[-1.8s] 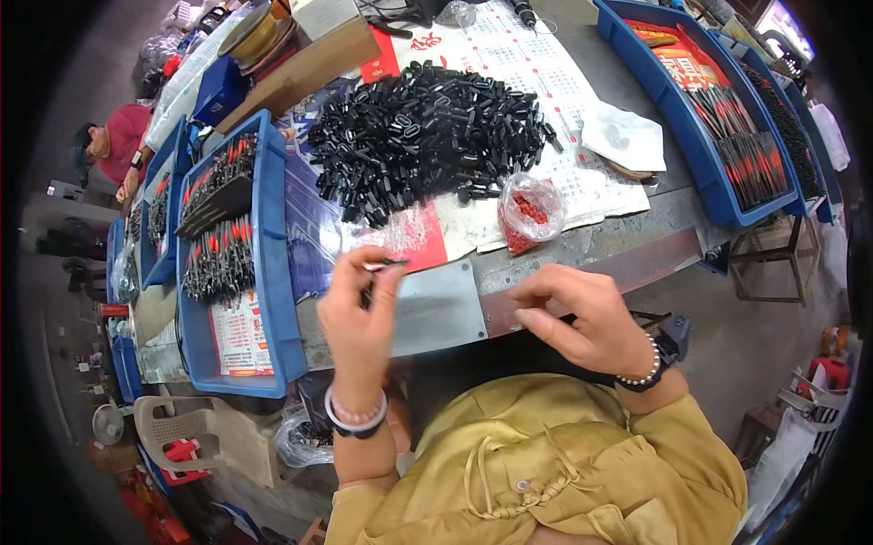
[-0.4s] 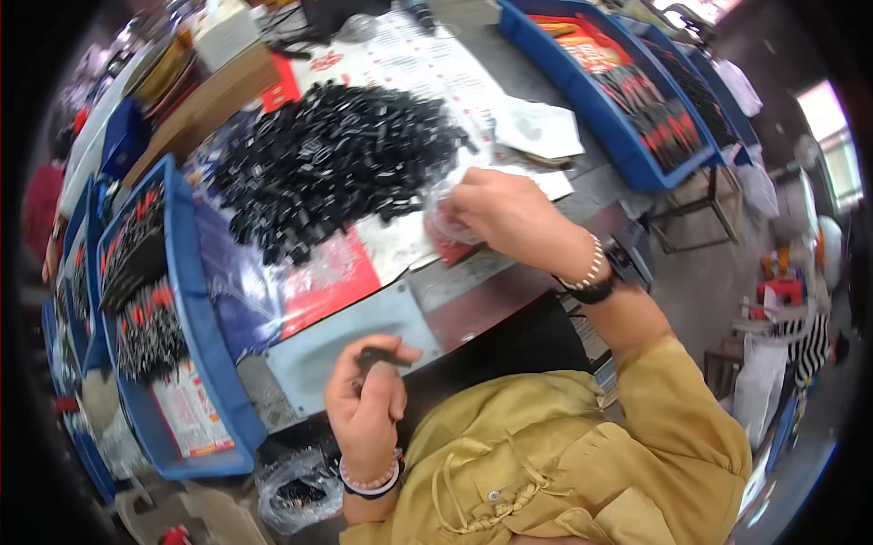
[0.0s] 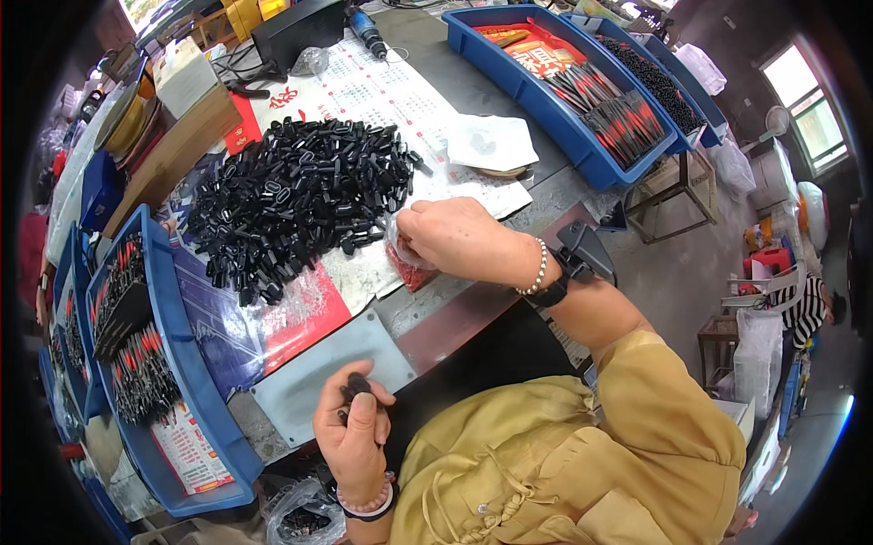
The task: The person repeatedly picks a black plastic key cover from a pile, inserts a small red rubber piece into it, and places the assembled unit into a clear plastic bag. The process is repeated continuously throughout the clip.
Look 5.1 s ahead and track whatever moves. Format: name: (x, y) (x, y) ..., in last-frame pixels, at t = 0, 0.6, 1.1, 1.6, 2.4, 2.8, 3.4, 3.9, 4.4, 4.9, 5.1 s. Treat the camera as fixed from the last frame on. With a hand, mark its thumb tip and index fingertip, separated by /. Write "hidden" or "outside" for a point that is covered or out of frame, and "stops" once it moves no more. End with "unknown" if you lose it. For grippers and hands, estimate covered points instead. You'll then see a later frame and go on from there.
black plastic key cover: (359, 386) (379, 378) (409, 370) (419, 365) (399, 370) (364, 374) (382, 366) (400, 371) (403, 374) (413, 373) (420, 372)
left hand: (363, 389)/(364, 366) (381, 384)/(374, 358) (413, 382)/(400, 363) (426, 381)/(413, 365) (396, 379)/(391, 355) (348, 371)/(345, 355) (379, 373)/(357, 368) (404, 386)/(386, 365) (406, 388)/(391, 372) (421, 386)/(408, 377) (430, 382)/(407, 361)
right hand: (411, 243)/(423, 234) (422, 234)/(419, 226) (413, 317)/(406, 314) (414, 321)/(408, 325) (411, 330)/(405, 331) (402, 348)/(395, 351) (410, 339)/(399, 342) (411, 329)/(403, 333) (410, 339)/(402, 343) (422, 361)/(417, 346) (428, 363)/(426, 351)

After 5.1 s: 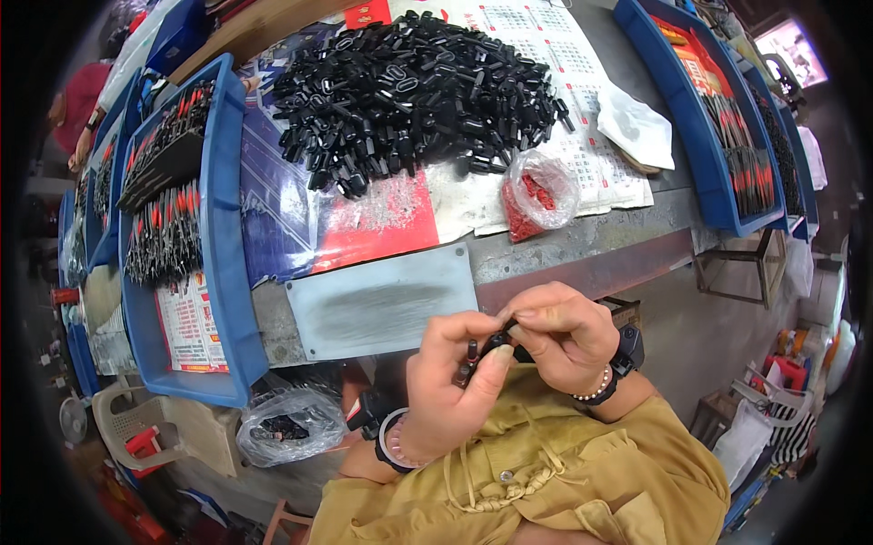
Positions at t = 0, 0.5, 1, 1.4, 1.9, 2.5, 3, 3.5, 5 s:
black plastic key cover: (499, 337) (493, 343) (503, 326) (495, 325) (483, 334) (486, 338) (391, 313) (302, 252) hidden
small red rubber ring: hidden hidden (513, 308) (500, 316) (486, 330) (488, 329) hidden hidden hidden
left hand: (504, 350)/(489, 319) (505, 357)/(489, 314) (508, 346)/(492, 310) (498, 343)/(480, 312) (488, 354)/(465, 329) (486, 349)/(468, 305) (360, 277)/(396, 264) (301, 186)/(307, 183) (481, 365)/(479, 342)
right hand: (510, 329)/(518, 317) (500, 332)/(517, 322) (510, 317)/(523, 308) (504, 328)/(513, 316) (502, 336)/(501, 328) (504, 312)/(489, 306) (526, 294)/(512, 283) (521, 342)/(513, 334) (566, 262)/(561, 248)

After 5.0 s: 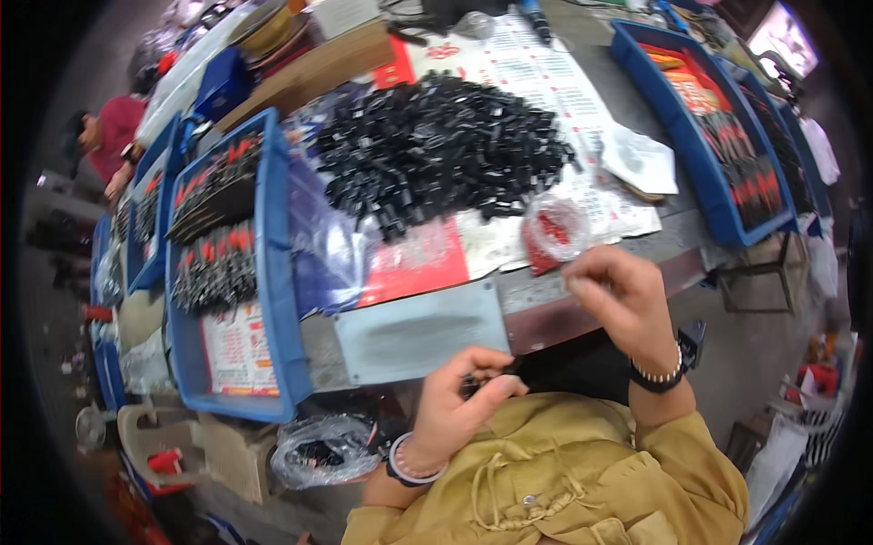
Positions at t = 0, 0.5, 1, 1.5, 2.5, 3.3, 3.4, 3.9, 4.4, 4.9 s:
black plastic key cover: (502, 372) (499, 373) (519, 367) (520, 365) (519, 364) (512, 365) (513, 367) (508, 363) (503, 363) (502, 367)
left hand: (508, 383)/(507, 364) (500, 384)/(503, 359) (511, 381)/(519, 359) (513, 381)/(521, 358) (516, 381)/(514, 354) (512, 377)/(503, 361) (513, 380)/(503, 363) (513, 378)/(504, 345) (500, 379)/(490, 355) (499, 382)/(488, 360)
right hand: (578, 287)/(573, 275) (557, 225)/(558, 221) (568, 228)/(571, 223) (575, 230)/(574, 218) (531, 320)/(522, 320) (530, 341)/(520, 338) (530, 350)/(522, 344) (519, 357)/(525, 348) (519, 358)/(519, 349) (518, 369)/(516, 363)

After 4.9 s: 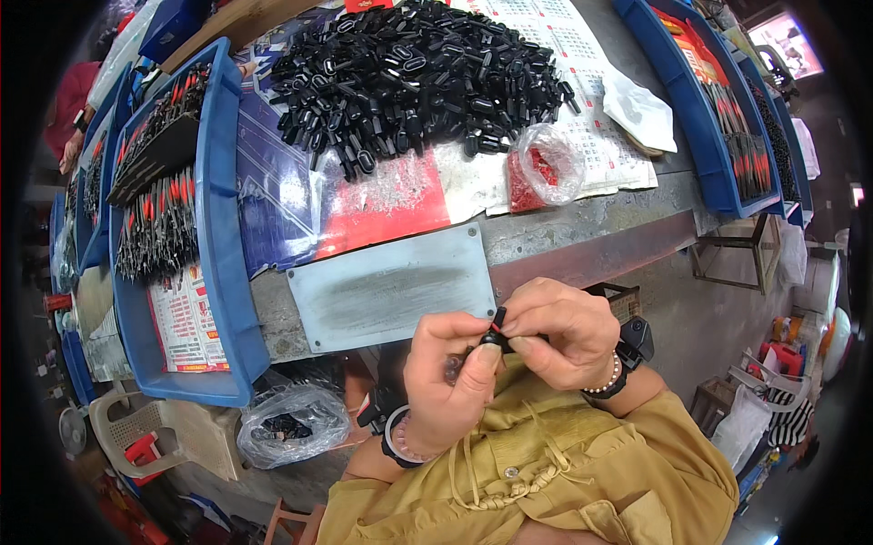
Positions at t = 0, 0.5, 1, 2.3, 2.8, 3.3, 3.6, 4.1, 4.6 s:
black plastic key cover: (494, 331) (488, 327) (472, 314) hidden hidden hidden hidden hidden hidden
black plastic key cover: hidden hidden hidden (342, 160) (511, 308) (510, 335) (480, 324) (475, 317) (498, 316)
left hand: (490, 348)/(475, 322) (480, 338)/(470, 318) (478, 319)/(484, 292) (369, 162)/(336, 161) (519, 318)/(502, 295) (518, 341)/(510, 312) (476, 342)/(491, 318) (465, 335)/(483, 311) (485, 333)/(504, 309)
right hand: (512, 334)/(513, 327) (517, 298)/(506, 286) (501, 309)/(488, 302) (541, 334)/(534, 327) (533, 308)/(525, 288) (528, 321)/(533, 316) (566, 179)/(563, 171) (559, 169)/(566, 161) (568, 167)/(561, 158)

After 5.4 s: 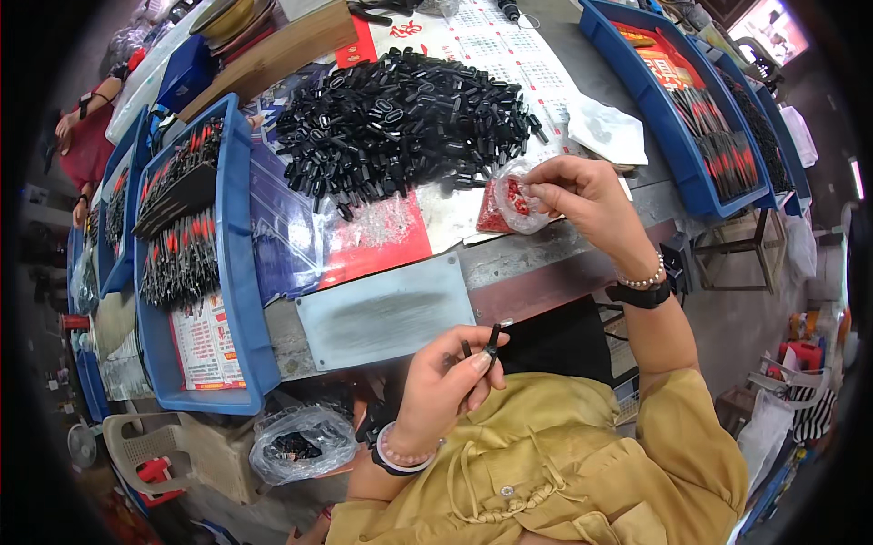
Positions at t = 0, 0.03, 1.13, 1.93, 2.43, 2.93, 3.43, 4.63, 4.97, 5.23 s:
left hand: (483, 355)/(498, 339) (484, 355)/(499, 339) (478, 350)/(496, 337) (476, 348)/(495, 335) (474, 348)/(494, 332) (475, 351)/(485, 325) (481, 358)/(475, 337) (479, 364)/(469, 331) (475, 360)/(467, 331) (470, 361)/(461, 341)
right hand: (537, 188)/(531, 182) (537, 188)/(529, 181) (535, 179)/(528, 181) (535, 180)/(535, 183) (540, 183)/(541, 184) (498, 282)/(500, 281) (502, 319)/(497, 317) (500, 340)/(499, 327) (498, 339)/(494, 328) (492, 352)/(486, 347)

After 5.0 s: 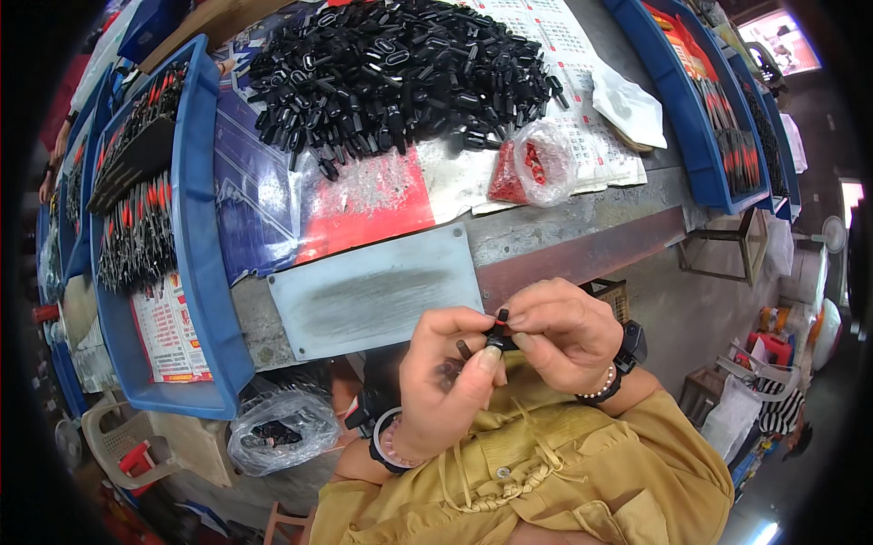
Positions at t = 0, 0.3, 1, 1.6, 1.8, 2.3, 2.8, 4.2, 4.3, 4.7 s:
black plastic key cover: (496, 332) (490, 339) (258, 451) hidden hidden hidden hidden hidden hidden hidden
black plastic key cover: hidden hidden hidden hidden hidden hidden hidden (417, 193) (426, 221) (505, 307)
small red rubber ring: (501, 324) (491, 339) hidden hidden hidden hidden hidden hidden hidden hidden
left hand: (489, 353)/(479, 319) (483, 354)/(471, 330) (264, 441)/(261, 433) outside unknown
right hand: (515, 330)/(516, 320) (507, 344)/(505, 340) (358, 432)/(350, 422) (365, 441)/(358, 431) (394, 438)/(388, 425) (466, 404)/(448, 389) (482, 392)/(465, 374) (511, 329)/(505, 316) (519, 308)/(508, 292) (526, 280)/(512, 276)

